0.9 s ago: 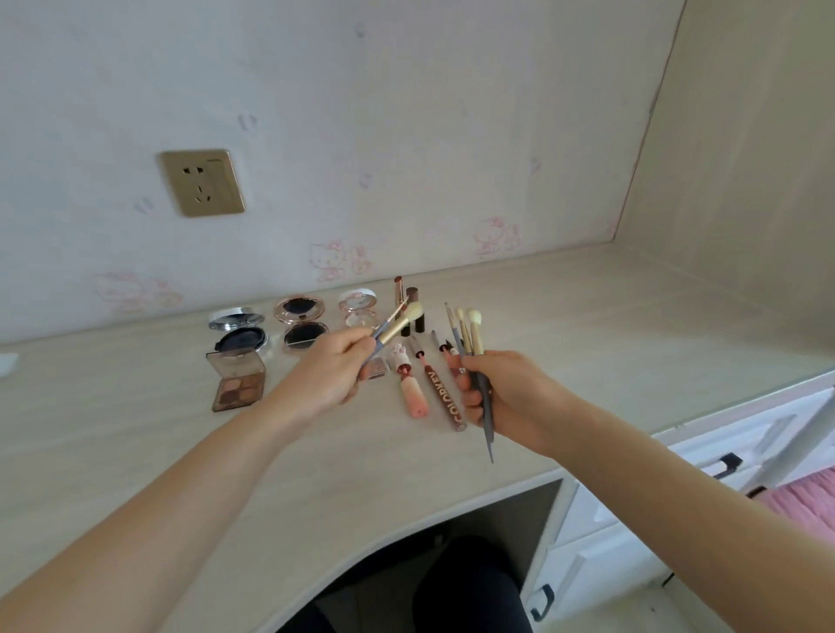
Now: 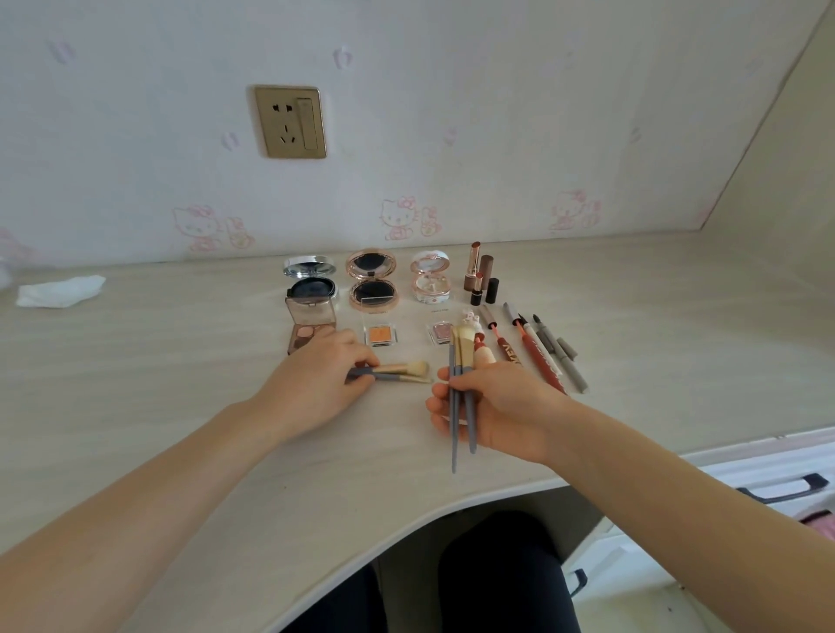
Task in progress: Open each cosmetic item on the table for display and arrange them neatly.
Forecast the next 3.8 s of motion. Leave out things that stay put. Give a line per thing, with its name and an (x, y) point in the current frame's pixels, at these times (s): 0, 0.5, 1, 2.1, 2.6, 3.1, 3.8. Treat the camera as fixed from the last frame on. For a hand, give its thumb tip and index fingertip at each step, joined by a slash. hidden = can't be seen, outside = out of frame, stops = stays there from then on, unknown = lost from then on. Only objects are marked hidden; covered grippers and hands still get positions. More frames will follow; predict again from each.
small bunch of gray-handled makeup brushes: (378, 373) (371, 373) (371, 373) (371, 373) (357, 372) stops
larger bunch of gray-handled makeup brushes: (462, 389) (431, 366) (409, 348) (373, 411) (372, 411) (361, 393) (366, 388)
left hand: (374, 370)/(381, 362) (375, 360)/(384, 368) (391, 386)/(404, 390) (349, 418)/(362, 383) (343, 426)/(357, 403) (327, 396)/(342, 389) (344, 406)/(357, 375)
right hand: (448, 382)/(433, 376) (423, 357)/(414, 348) (401, 338)/(396, 331) (410, 389)/(409, 389) (403, 396)/(396, 386) (393, 386)/(380, 382) (408, 398)/(383, 375)

